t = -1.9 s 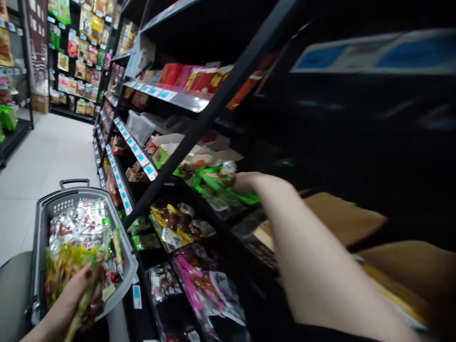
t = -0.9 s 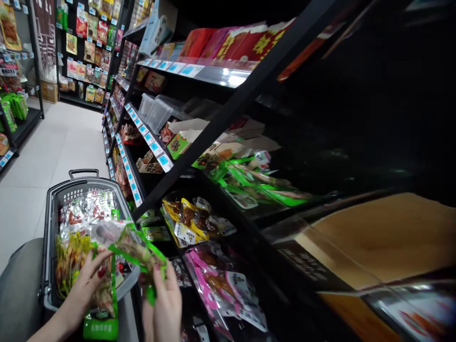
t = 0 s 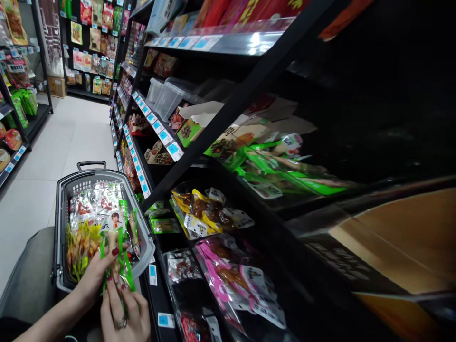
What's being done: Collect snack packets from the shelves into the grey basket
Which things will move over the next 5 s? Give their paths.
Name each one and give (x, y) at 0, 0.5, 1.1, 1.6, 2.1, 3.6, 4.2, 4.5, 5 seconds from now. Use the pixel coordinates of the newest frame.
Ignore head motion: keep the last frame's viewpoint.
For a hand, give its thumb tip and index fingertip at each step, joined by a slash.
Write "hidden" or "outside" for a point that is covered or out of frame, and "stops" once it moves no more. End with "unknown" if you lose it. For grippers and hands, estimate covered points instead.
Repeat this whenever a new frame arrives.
green chicken-foot snack packet: (114, 258) (129, 233) (127, 231) (132, 237) (132, 237) hidden hidden hidden hidden
green chicken-foot snack packet: (123, 268) (132, 239) (131, 235) (136, 240) (136, 240) hidden hidden hidden hidden
green chicken-foot snack packet: hidden hidden hidden hidden (312, 125) (124, 260) (124, 270) (125, 276) (125, 285)
green chicken-foot snack packet: hidden hidden hidden hidden hidden hidden (247, 151) (314, 116) (138, 252)
left hand: (118, 249)/(126, 243) (131, 222)/(128, 216) (132, 236)/(134, 226) (126, 273)/(129, 251) (102, 294)/(112, 282) (123, 244)/(131, 243) unknown
right hand: (112, 287)/(102, 286) (132, 279)/(130, 269) (222, 243)/(212, 235) unknown

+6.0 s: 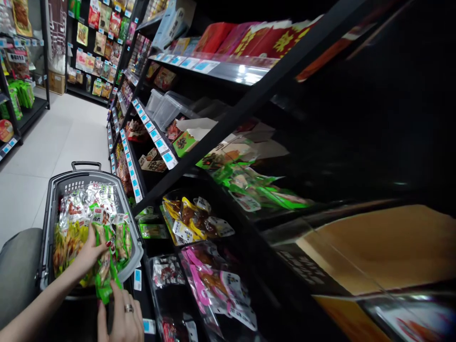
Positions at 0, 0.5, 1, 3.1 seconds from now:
green chicken-foot snack packet: (102, 258) (113, 247) (115, 240) hidden
green chicken-foot snack packet: (108, 266) (119, 249) (120, 241) hidden
left hand: (110, 239)/(102, 219) (116, 244)/(111, 227) (101, 206)/(97, 201) (116, 242)/(122, 229)
right hand: (107, 300)/(110, 280) (127, 306)/(122, 296) (112, 266)/(115, 250) (110, 270)/(109, 267)

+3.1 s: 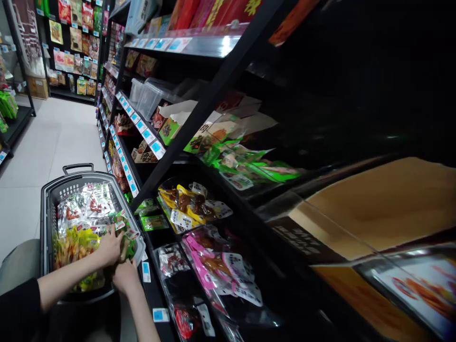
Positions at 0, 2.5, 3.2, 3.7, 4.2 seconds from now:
green chicken-foot snack packet: hidden (105, 237) (85, 260) (59, 268) (110, 251)
green chicken-foot snack packet: hidden (116, 255) (103, 278) (145, 285) (146, 302)
green chicken-foot snack packet: hidden (135, 246) (126, 267) (167, 276) (173, 286)
left hand: (118, 243)/(122, 228) (102, 258)/(113, 243) (91, 250)/(94, 239) (75, 244)/(84, 230) (111, 237)/(107, 224)
right hand: (114, 271)/(113, 268) (116, 251)/(117, 238) (113, 273)/(113, 255) (153, 287)/(154, 276) (163, 291)/(160, 285)

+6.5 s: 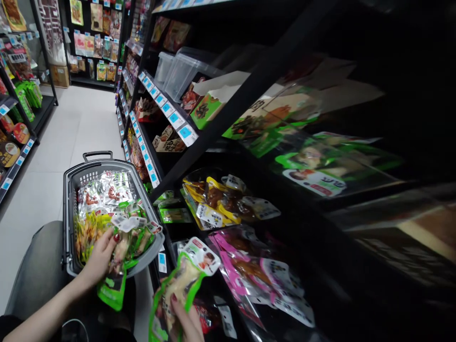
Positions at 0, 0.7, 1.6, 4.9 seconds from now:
green chicken-foot snack packet: (182, 286) (141, 274) (131, 257) hidden
green chicken-foot snack packet: (318, 171) (318, 171) (318, 171) (142, 253)
left hand: (117, 239)/(117, 234) (129, 253)/(127, 240) (133, 251)/(130, 238) (124, 235)/(133, 228)
right hand: (172, 292)/(165, 281) (136, 274)/(138, 263) (125, 269)/(132, 249) (147, 242)/(140, 228)

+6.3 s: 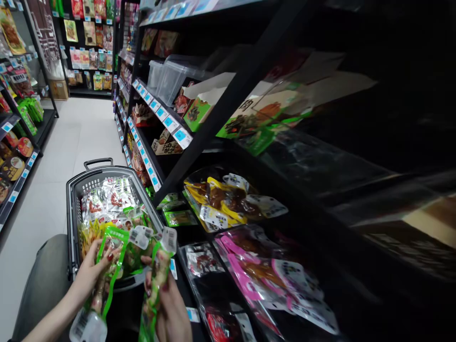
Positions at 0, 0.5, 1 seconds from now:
green chicken-foot snack packet: (157, 285) (149, 288) (113, 285)
left hand: (111, 252)/(109, 242) (108, 250)/(102, 235) (110, 276)/(108, 257)
right hand: (160, 277)/(152, 258) (159, 275)/(142, 264) unknown

